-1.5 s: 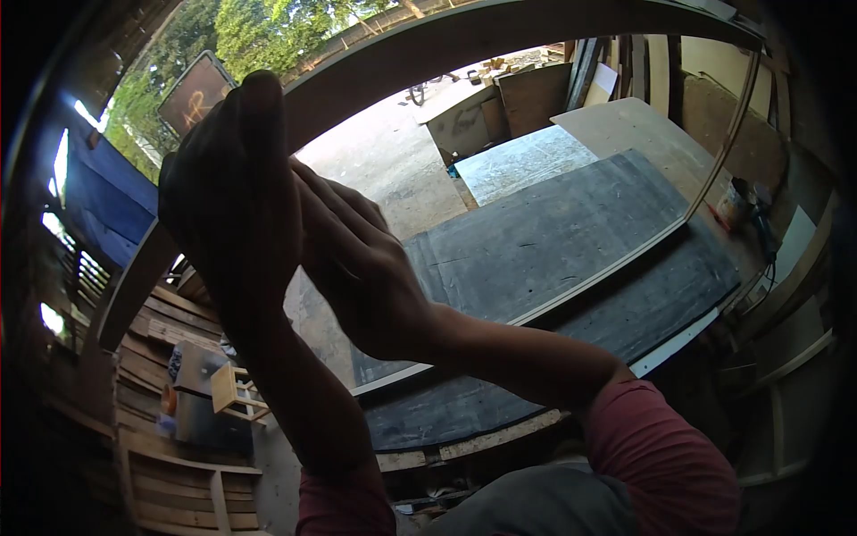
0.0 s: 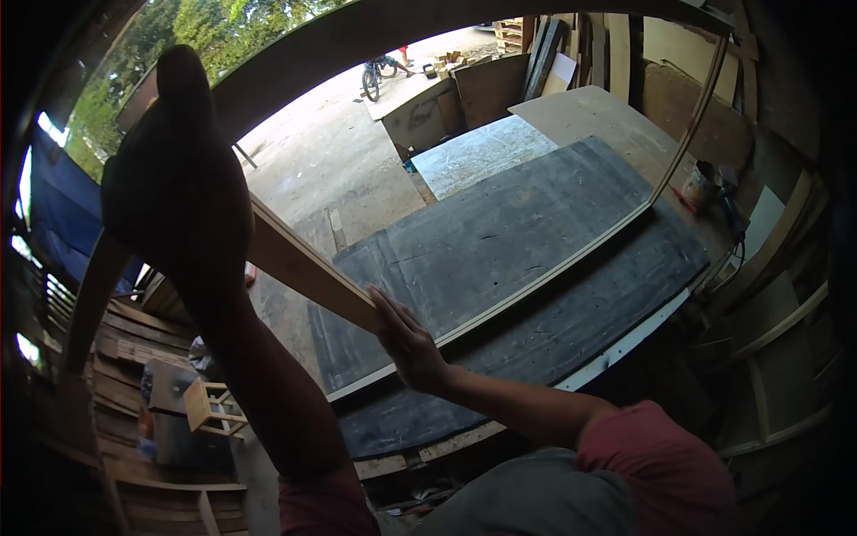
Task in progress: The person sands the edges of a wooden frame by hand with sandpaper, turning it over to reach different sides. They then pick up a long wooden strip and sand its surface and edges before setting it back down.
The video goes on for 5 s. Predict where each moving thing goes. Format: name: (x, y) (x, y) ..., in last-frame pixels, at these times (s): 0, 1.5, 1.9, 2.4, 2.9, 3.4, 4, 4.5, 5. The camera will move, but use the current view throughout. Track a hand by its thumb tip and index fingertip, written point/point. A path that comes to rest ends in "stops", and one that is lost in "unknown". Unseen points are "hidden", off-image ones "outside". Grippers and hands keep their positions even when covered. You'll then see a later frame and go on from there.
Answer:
wooden frame: (549, 277) (539, 286) (544, 279) (554, 256) (564, 253) (564, 245) (561, 253) (561, 257) (567, 250)
piece of sandpaper: hidden hidden (389, 293) (410, 306) (424, 317) (434, 331) (424, 326) (417, 315) (433, 329)
left hand: (185, 64)/(192, 128) (206, 67)/(195, 146) (188, 69)/(156, 104) (176, 46)/(196, 139) (183, 72)/(169, 145) (171, 84)/(165, 142) (142, 111)/(126, 128) (122, 134)/(104, 119) (133, 123)/(114, 100)
right hand: (368, 323)/(365, 281) (394, 331)/(384, 294) (381, 329)/(372, 287) (402, 337)/(391, 303) (414, 339)/(403, 312) (418, 339)/(413, 314) (416, 355)/(410, 317) (416, 336)/(402, 310) (425, 332)/(411, 318)

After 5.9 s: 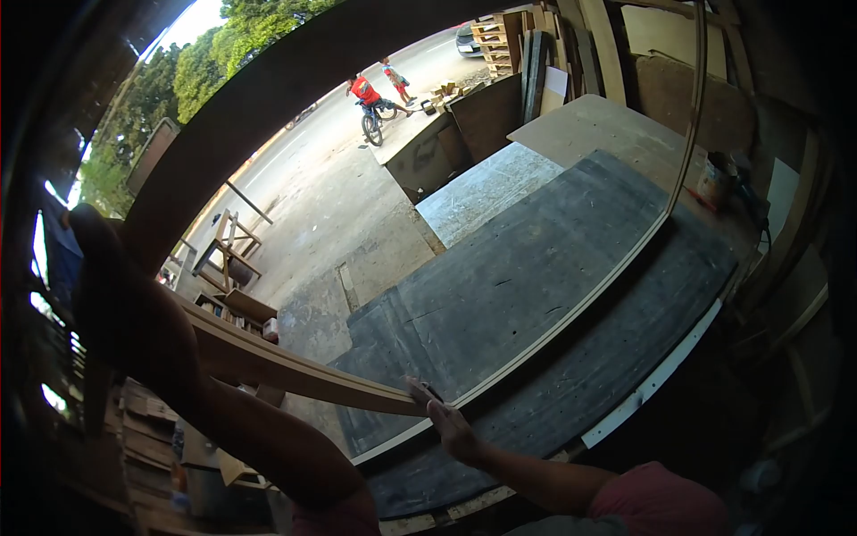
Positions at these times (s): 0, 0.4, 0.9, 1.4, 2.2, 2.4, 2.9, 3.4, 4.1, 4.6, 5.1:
wooden frame: (569, 319) (555, 320) (554, 323) (564, 321) (577, 335) (578, 348) (578, 386) (589, 377) (587, 385) (590, 382) (573, 413)
piece of sandpaper: (427, 391) (422, 391) (452, 405) (444, 402) (435, 396) (321, 339) (264, 328) (308, 357) (248, 333) (391, 385) (341, 374)
left hand: (99, 243)/(79, 215) (107, 218)/(106, 216) (96, 210)/(123, 238) (79, 225)/(128, 259) (113, 198)/(132, 232) (107, 197)/(136, 225) (92, 201)/(137, 240) (97, 221)/(128, 253) (82, 244)/(108, 244) (82, 238)/(108, 256) (74, 232)/(120, 272)
right hand: (433, 400)/(418, 385) (426, 409)/(410, 387) (445, 411)/(437, 392) (437, 414)/(431, 393) (422, 410)/(417, 387) (340, 397)/(320, 348) (274, 390)/(244, 334) (318, 409)/(291, 365) (257, 368)/(216, 332) (403, 391)/(389, 387) (357, 389)/(329, 371)

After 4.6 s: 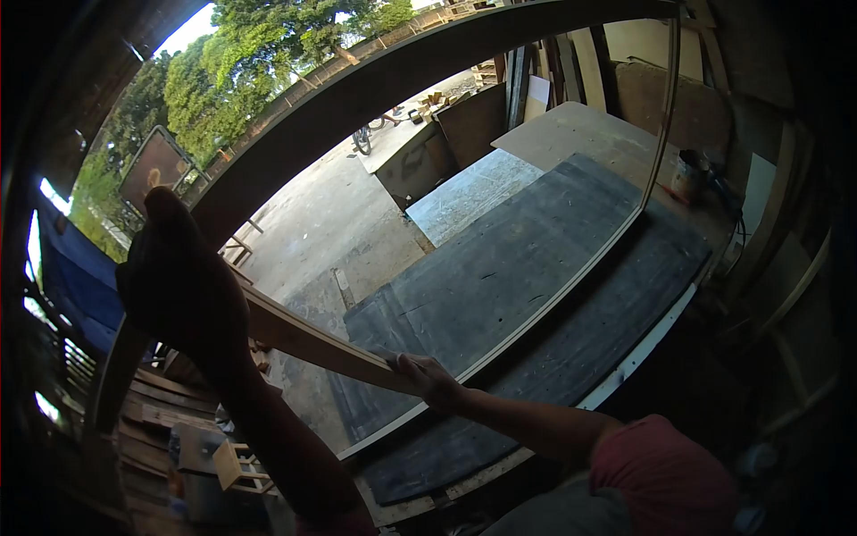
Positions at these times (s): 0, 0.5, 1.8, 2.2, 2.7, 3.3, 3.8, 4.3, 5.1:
wooden frame: (549, 307) (536, 322) (532, 319) (526, 330) (519, 340) (518, 337) (512, 344) (434, 402) (428, 394)
piece of sandpaper: (391, 358) (352, 336) (362, 332) (344, 315) (318, 289) (281, 248) (266, 262) (350, 329) (415, 373)
left hand: (166, 192)/(173, 217) (167, 184)/(184, 230) (171, 180)/(185, 194) (193, 163)/(204, 204) (195, 182)/(179, 139) (196, 162)/(201, 170) (204, 171)/(205, 170) (195, 154)/(206, 202) (191, 150)/(209, 197)
right hand: (402, 361)/(389, 362) (367, 346)/(341, 336) (349, 368)/(344, 316) (360, 372)/(362, 332) (277, 324)/(259, 271) (242, 292)/(222, 235) (236, 287)/(223, 238) (238, 294)/(225, 250) (404, 385)/(408, 356)

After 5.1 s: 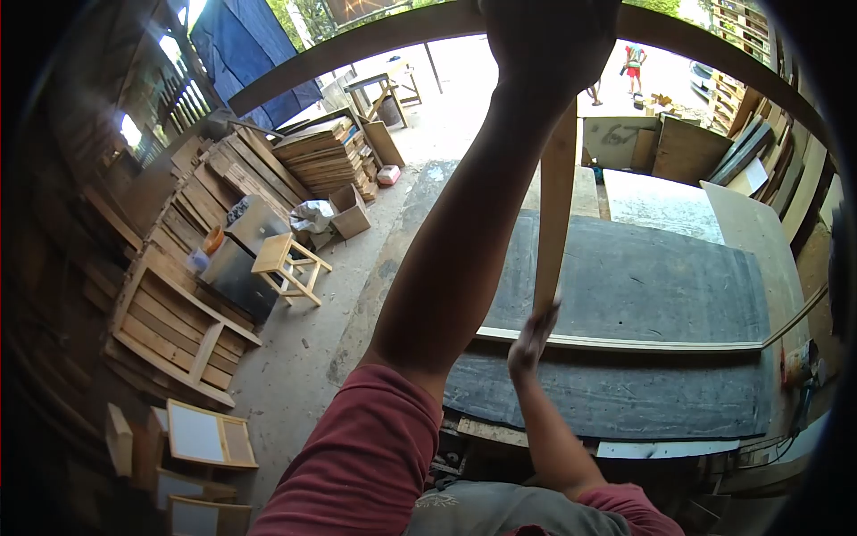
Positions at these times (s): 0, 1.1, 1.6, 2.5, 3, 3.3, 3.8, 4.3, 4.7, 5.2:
wooden frame: (643, 346) (665, 379) (690, 370) (828, 301) (792, 323) (773, 332) (792, 332) (787, 335) (709, 332) (675, 314)
piece of sandpaper: (552, 308) (745, 40) hidden hidden hidden (732, 314) (732, 349) (677, 328) (702, 329) (688, 324)
left hand: outside/(575, 15) (606, 200)/(535, 132) (558, 339)/(520, 333) (494, 98)/(351, 129) unknown
right hand: (536, 310)/(557, 290) (774, 99)/(763, 58) (756, 89)/(769, 58) unknown

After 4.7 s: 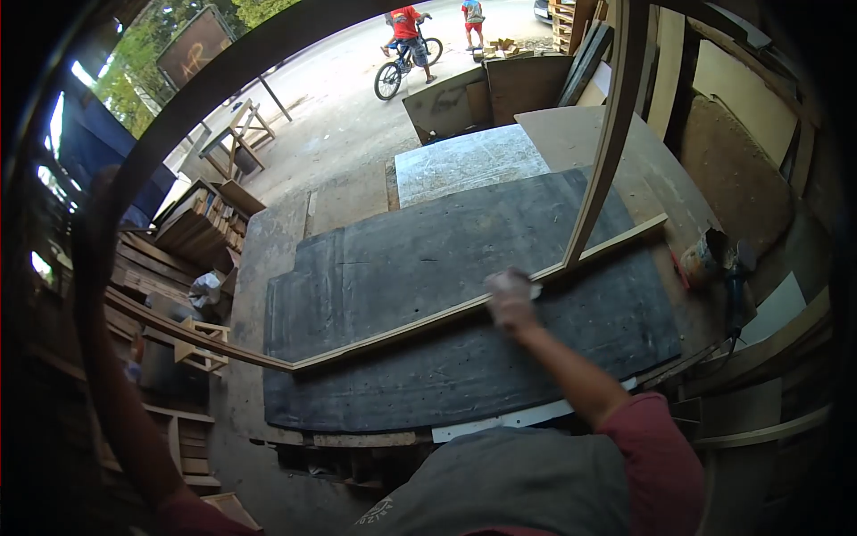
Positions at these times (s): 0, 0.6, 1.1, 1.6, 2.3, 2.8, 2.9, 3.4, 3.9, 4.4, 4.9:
wooden frame: (428, 322) (354, 325) (233, 333) (242, 341) (250, 343) (245, 347) (254, 342) (256, 342) (258, 341) (246, 343) (235, 350)
piece of sandpaper: (514, 284) (484, 289) (369, 331) (324, 346) (361, 336) (381, 329) (372, 331) (350, 340) (370, 333) (372, 334) (329, 349)
left hand: (119, 185)/(117, 166) (116, 179)/(103, 162) (110, 172)/(119, 201) (171, 232)/(176, 248) (198, 280)/(201, 290) (206, 296)/(208, 303) (207, 297)/(209, 304) (210, 302)/(212, 308) (209, 307)/(210, 312) (200, 322)/(202, 324) (185, 361)/(191, 360)
right hand: (488, 304)/(488, 282) (461, 319)/(451, 298) (364, 354)/(351, 337) (325, 372)/(315, 353) (360, 362)/(347, 346) (377, 353)/(362, 340) (370, 355)/(354, 343) (351, 359)/(336, 348) (367, 353)/(350, 344) (359, 359)/(349, 344) (312, 371)/(308, 355)

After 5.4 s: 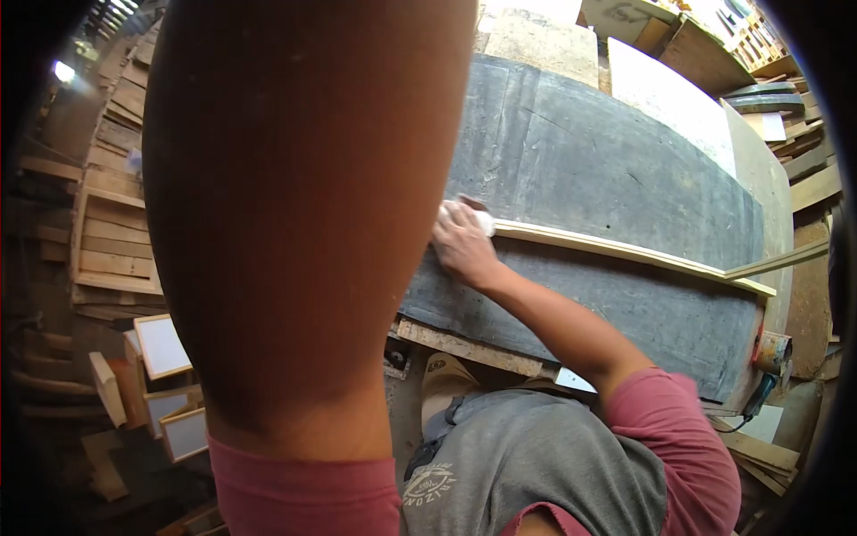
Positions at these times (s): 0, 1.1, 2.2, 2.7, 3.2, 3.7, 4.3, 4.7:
wooden frame: (562, 237) (589, 233) (638, 257) (614, 244) (589, 231) (594, 237) (599, 242) (605, 244)
piece of sandpaper: (469, 216) (656, 258) (676, 257) (697, 268) (729, 283) (678, 261) (719, 266) (539, 214)
left hand: (352, 161)/(328, 151) (334, 109)/(316, 96) unknown
right hand: (432, 236)/(432, 208) (621, 259)/(629, 236) (669, 268)/(668, 250) (685, 280)/(696, 258) (711, 271)/(726, 256) (654, 273)/(673, 248) (687, 280)/(701, 251) (495, 242)/(509, 199)

